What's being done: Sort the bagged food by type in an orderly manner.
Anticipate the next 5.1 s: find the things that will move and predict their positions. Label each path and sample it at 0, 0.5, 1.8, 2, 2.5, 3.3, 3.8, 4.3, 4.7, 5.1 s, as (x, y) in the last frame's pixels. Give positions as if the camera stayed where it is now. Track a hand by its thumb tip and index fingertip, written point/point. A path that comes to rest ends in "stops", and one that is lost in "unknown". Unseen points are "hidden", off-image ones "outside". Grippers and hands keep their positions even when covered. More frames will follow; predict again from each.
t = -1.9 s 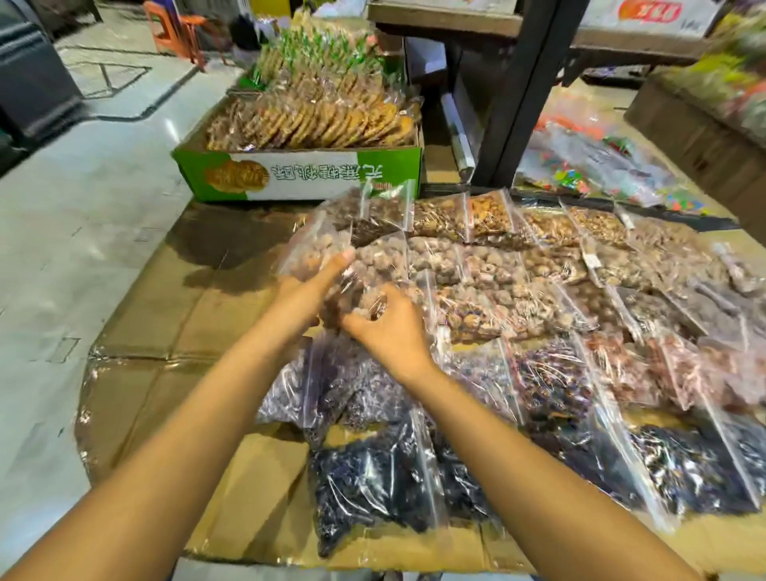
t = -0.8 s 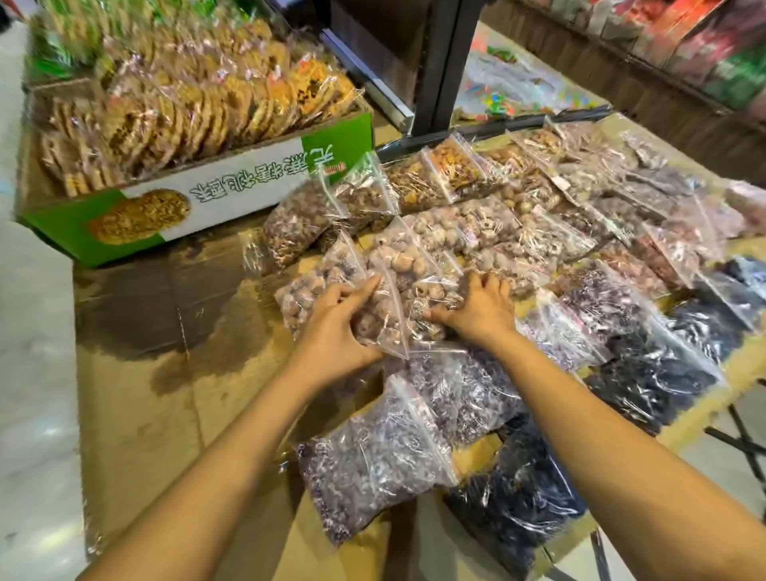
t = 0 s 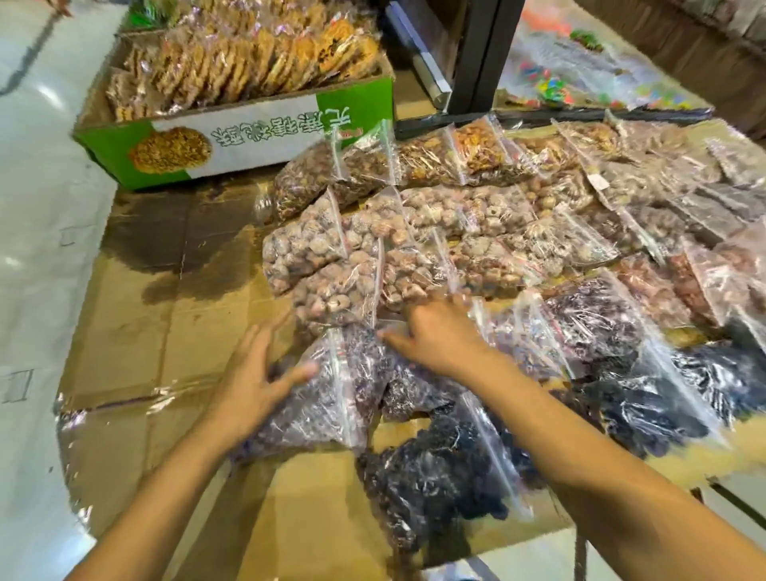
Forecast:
bag of purple dried fruit: (302, 401) (312, 391) (305, 365) (327, 368) (330, 384) (279, 383) stops
bag of purple dried fruit: (401, 374) (375, 374) (367, 377) (381, 377) (392, 377) (363, 363) stops
bag of black dried fruit: (433, 479) (433, 479) (433, 479) (433, 479) (433, 479) (424, 467) (450, 457) (456, 463) (456, 449) (520, 454)
bag of black dried fruit: (521, 437) (521, 437) (521, 437) (521, 437) (521, 437) (526, 453) (517, 435) (516, 433) (539, 438) (583, 429)
left hand: (325, 381)/(297, 310) (335, 450)/(300, 357) (312, 415)/(300, 350) (322, 421)/(311, 344) (324, 443)/(312, 361) (441, 573)/(420, 465) (497, 517)/(460, 429) (524, 537)/(474, 433) (511, 506)/(461, 434) (576, 491)/(545, 428)
right hand: (374, 336)/(409, 344) (374, 339)/(389, 350) (392, 372)/(401, 376) (399, 372)/(407, 382) (414, 386)/(418, 380) (485, 436)/(476, 457) (567, 454)/(577, 456) (561, 456)/(555, 452) (585, 453)/(588, 463) (631, 443)/(635, 461)

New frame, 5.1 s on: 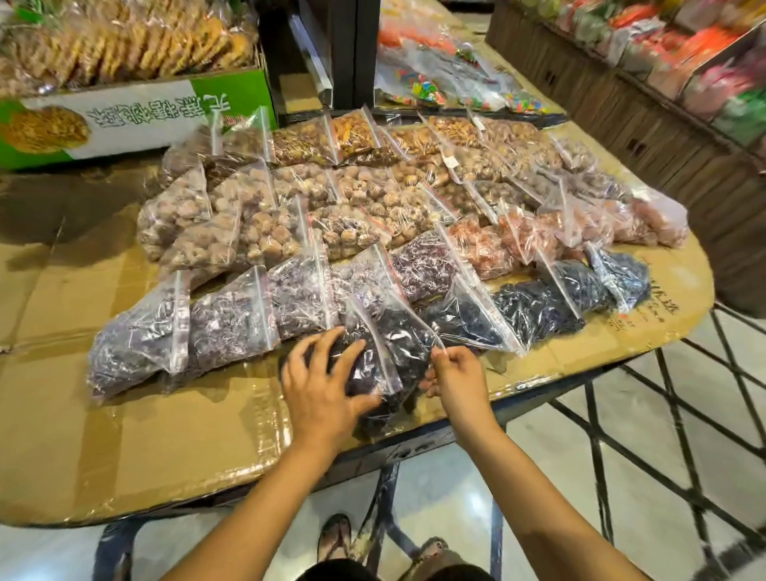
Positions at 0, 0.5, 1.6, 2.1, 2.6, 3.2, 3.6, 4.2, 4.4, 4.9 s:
bag of black dried fruit: (349, 371) (347, 374) (337, 359) (337, 359) (337, 359) (337, 359) (337, 359) hidden hidden hidden
bag of black dried fruit: (620, 277) (620, 277) (609, 280) (590, 283) (596, 292) (591, 292) (599, 291) (615, 295) stops
bag of black dried fruit: (577, 287) (577, 287) (577, 287) (589, 282) (603, 290) (628, 288) (727, 247) outside stops
bag of black dried fruit: (533, 311) (533, 311) (507, 313) (513, 313) (499, 317) (511, 309) (525, 307) stops
labelled bag of pink dried fruit: (661, 216) (661, 216) (661, 216) (661, 216) (661, 216) (661, 216) (661, 216) (646, 214) stops
bag of pink dried fruit: (622, 222) (622, 222) (622, 222) (622, 222) (622, 222) (622, 222) (622, 222) (603, 220) (616, 215) (622, 215)
left hand: (384, 390)/(358, 340) (395, 420)/(346, 337) (606, 333)/(571, 267) (621, 293)/(565, 256) (588, 337)/(538, 263) (588, 319)/(520, 258) (686, 277)/(642, 225) (624, 237)/(610, 199) (644, 218)/(610, 214) (641, 231)/(626, 215)
right hand: (434, 351)/(433, 363) (416, 341)/(435, 342) (622, 303)/(641, 270) (620, 306)/(593, 249) (626, 311)/(602, 255) (620, 312)/(602, 257) (638, 314)/(602, 258) (673, 239)/(647, 203) (668, 235)/(649, 200) (664, 233)/(641, 197)

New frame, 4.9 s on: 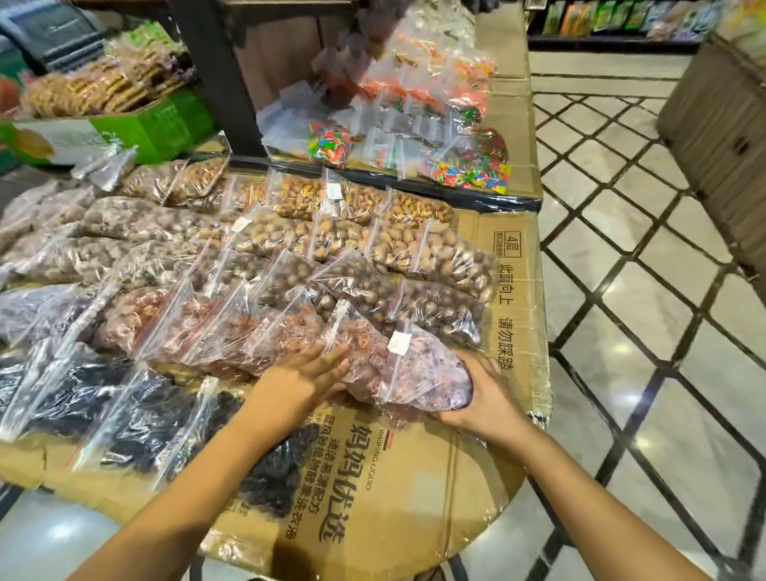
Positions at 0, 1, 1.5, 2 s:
bag of pink dried fruit: (357, 357) (352, 364) (350, 372) (350, 372)
left hand: (343, 391)/(354, 359) (332, 347)/(327, 324) (216, 300)/(212, 318) (195, 318)/(204, 291)
right hand: (430, 414)/(445, 346) (419, 428)/(432, 341) (255, 339)/(302, 284) (241, 373)/(272, 302)

